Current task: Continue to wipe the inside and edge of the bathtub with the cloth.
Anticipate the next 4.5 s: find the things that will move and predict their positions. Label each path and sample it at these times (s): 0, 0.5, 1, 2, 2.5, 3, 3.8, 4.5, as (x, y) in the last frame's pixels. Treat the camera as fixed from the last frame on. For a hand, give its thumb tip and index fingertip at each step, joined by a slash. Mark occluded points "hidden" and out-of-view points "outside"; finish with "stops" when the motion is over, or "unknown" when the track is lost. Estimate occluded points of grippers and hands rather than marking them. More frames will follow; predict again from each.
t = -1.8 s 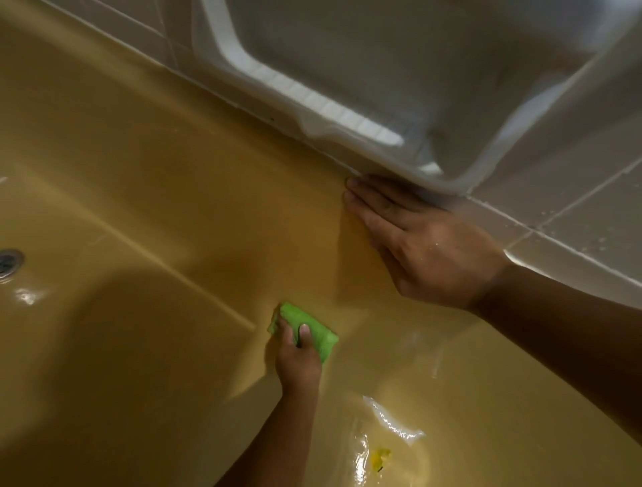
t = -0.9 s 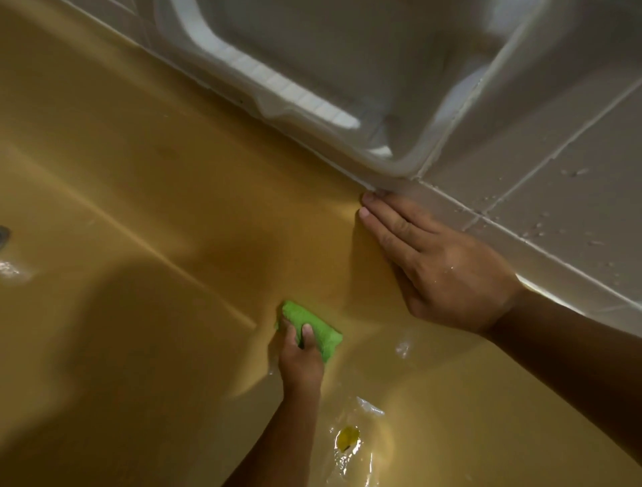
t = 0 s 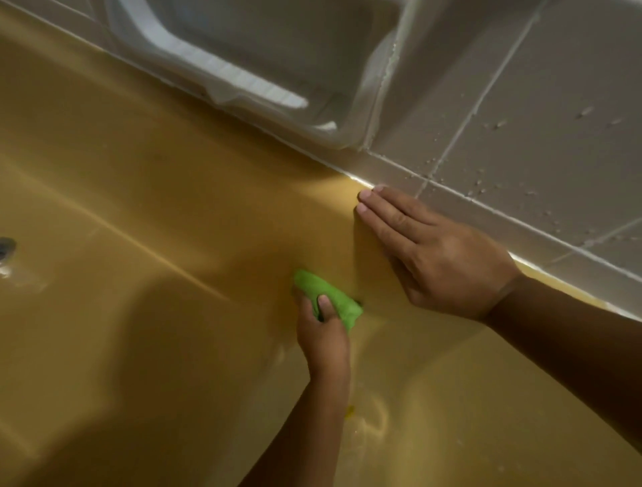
green cleaning cloth: (330, 296) (346, 300) (363, 310) (418, 349) (465, 362) (515, 413) outside outside
left hand: (323, 295)/(309, 284) (335, 291)/(336, 280) (358, 309)/(351, 300) (420, 351)/(395, 334) (462, 359)/(437, 335) (514, 416)/(494, 372) outside outside
right hand: (395, 243)/(370, 198) (414, 257)/(392, 211) (458, 279)/(440, 233) (542, 330)/(535, 283) (563, 336)/(542, 288) (625, 368)/(588, 313) outside outside

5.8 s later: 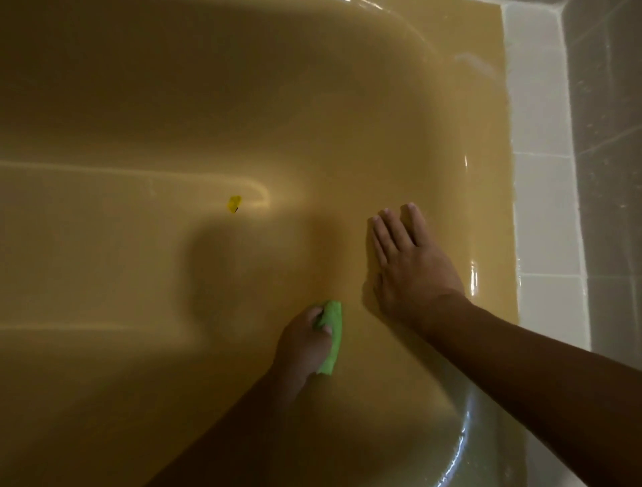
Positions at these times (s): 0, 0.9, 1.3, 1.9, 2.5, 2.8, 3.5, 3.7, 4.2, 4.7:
green cleaning cloth: (331, 336) (324, 301) (310, 237) (267, 325) (256, 291) (254, 298) (242, 294) (247, 290) (248, 203) (222, 303)
left hand: (326, 324)/(321, 309) (317, 281)/(320, 287) (305, 245)/(302, 229) (270, 314)/(270, 303) (248, 290)/(237, 255) (245, 305)/(240, 284) (235, 289)/(233, 279) (219, 271)/(222, 251) (214, 255)/(208, 232) (189, 260)/(186, 237)
right hand: (369, 272)/(368, 222) (331, 277)/(332, 240) (319, 286)/(319, 252) (278, 297)/(282, 281) (264, 290)/(280, 272) (259, 308)/(266, 285) (248, 294)/(258, 267) (230, 303)/(237, 278) (235, 216)/(242, 190) (209, 320)/(214, 294)

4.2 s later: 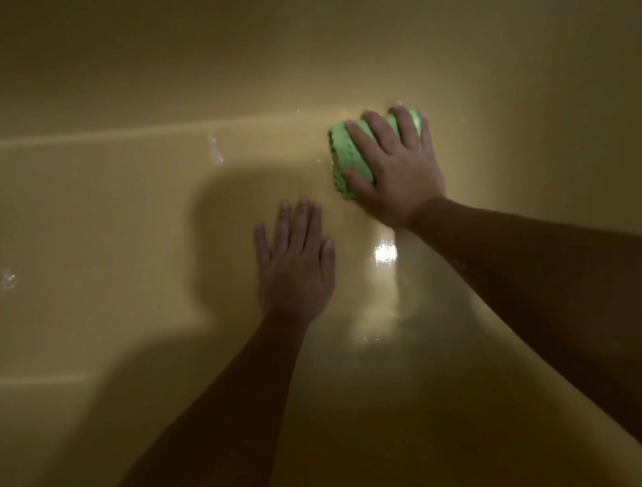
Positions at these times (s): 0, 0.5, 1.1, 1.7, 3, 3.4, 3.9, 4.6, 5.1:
green cleaning cloth: (369, 149) (351, 318) (330, 166) (297, 249) (232, 139) (220, 322) (184, 146) (169, 276) (151, 237)
left hand: (324, 242)/(309, 206) (288, 253)/(277, 218) (278, 252)/(265, 216) (247, 268)/(237, 233) (200, 265)/(183, 232) (167, 281)/(151, 249) (149, 260)/(136, 224) (123, 273)/(112, 238) (111, 274)/(100, 241)
right hand: (351, 172)/(356, 127) (338, 348)/(334, 303) (310, 187)/(318, 143) (285, 274)/(287, 232) (208, 161)/(216, 114) (202, 352)/(203, 304) (162, 169)/(172, 119) (155, 305)/(157, 260) (133, 261)/(143, 216)

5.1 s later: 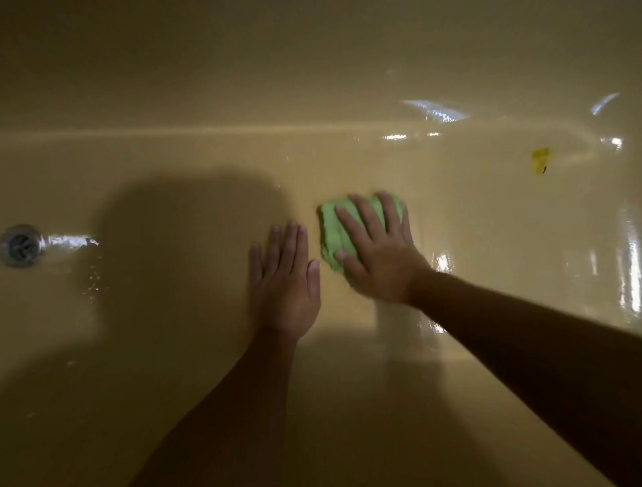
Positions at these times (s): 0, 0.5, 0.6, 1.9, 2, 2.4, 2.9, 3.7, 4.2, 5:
green cleaning cloth: (358, 229) (330, 244) (317, 187) (271, 272) (268, 322) (252, 211) (270, 303) (260, 320) (214, 171) (184, 213)
left hand: (312, 263)/(296, 230) (291, 270)/(276, 236) (289, 265)/(274, 230) (224, 276)/(209, 244) (212, 287)/(198, 254) (205, 278)/(192, 244) (207, 272)/(193, 239) (197, 290)/(185, 257) (176, 279)/(165, 244) (144, 283)/(139, 248)
right hand: (342, 251)/(345, 209) (321, 272)/(316, 233) (305, 214)/(304, 172) (253, 299)/(256, 255) (249, 355)/(252, 307) (235, 237)/(240, 195) (255, 332)/(258, 283) (241, 345)/(249, 296) (192, 198)/(204, 152) (165, 241)/(171, 197)

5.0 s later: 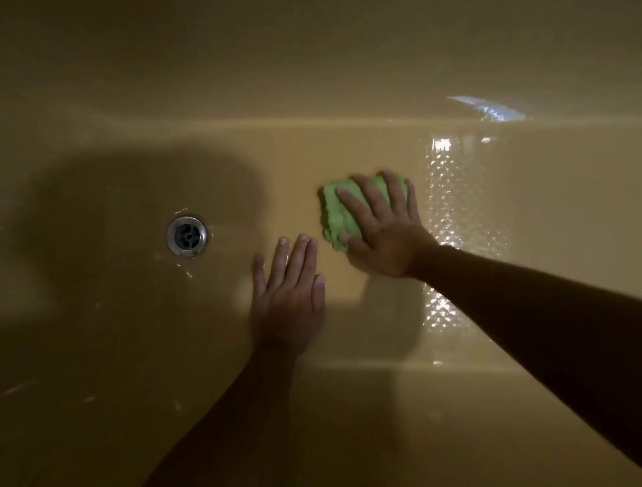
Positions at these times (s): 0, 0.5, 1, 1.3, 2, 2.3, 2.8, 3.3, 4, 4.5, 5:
green cleaning cloth: (361, 209) (329, 322) (278, 172) (262, 297) (239, 215) (150, 379) (136, 236) (162, 170) (146, 286) hidden hidden
left hand: (316, 278)/(307, 242) (249, 304)/(240, 269) (231, 275)/(219, 238) (205, 294)/(200, 255) (191, 296)/(176, 251) (140, 307)/(140, 249) (101, 269)/(85, 206) (96, 269)/(88, 214) (68, 253)/(112, 256) unknown
right hand: (344, 236)/(343, 191) (312, 357)/(311, 307) (255, 199)/(264, 154) (238, 324)/(246, 276) (210, 244)/(227, 205) (117, 398)/(137, 350) (108, 261)/(115, 216) (138, 191)/(149, 148) (138, 287)/(174, 265) unknown

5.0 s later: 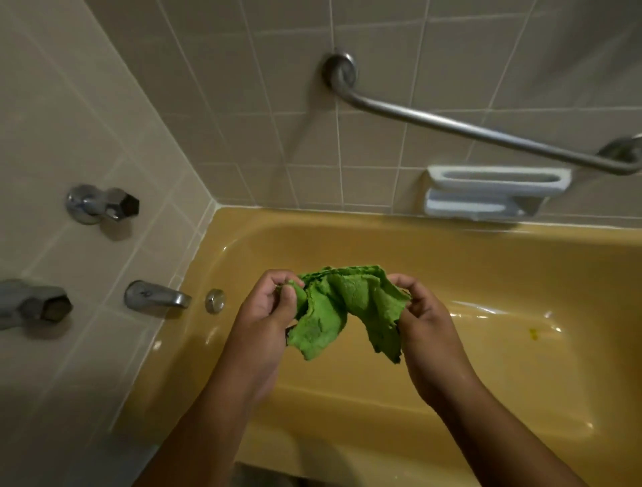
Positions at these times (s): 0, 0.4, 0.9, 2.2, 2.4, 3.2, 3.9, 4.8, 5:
green cleaning cloth: (347, 301) (339, 293) (371, 254) (442, 290) (447, 293) (539, 446) hidden hidden hidden
left hand: (291, 284)/(305, 288) (218, 278)/(227, 279) (225, 168)/(237, 115) (378, 286)/(371, 249) (357, 278)/(337, 257) (530, 373)/(524, 300) unknown
right hand: (380, 295)/(376, 285) (406, 278)/(394, 192) (470, 196)/(450, 127) (538, 298)/(534, 260) (570, 301)/(556, 268) outside unknown

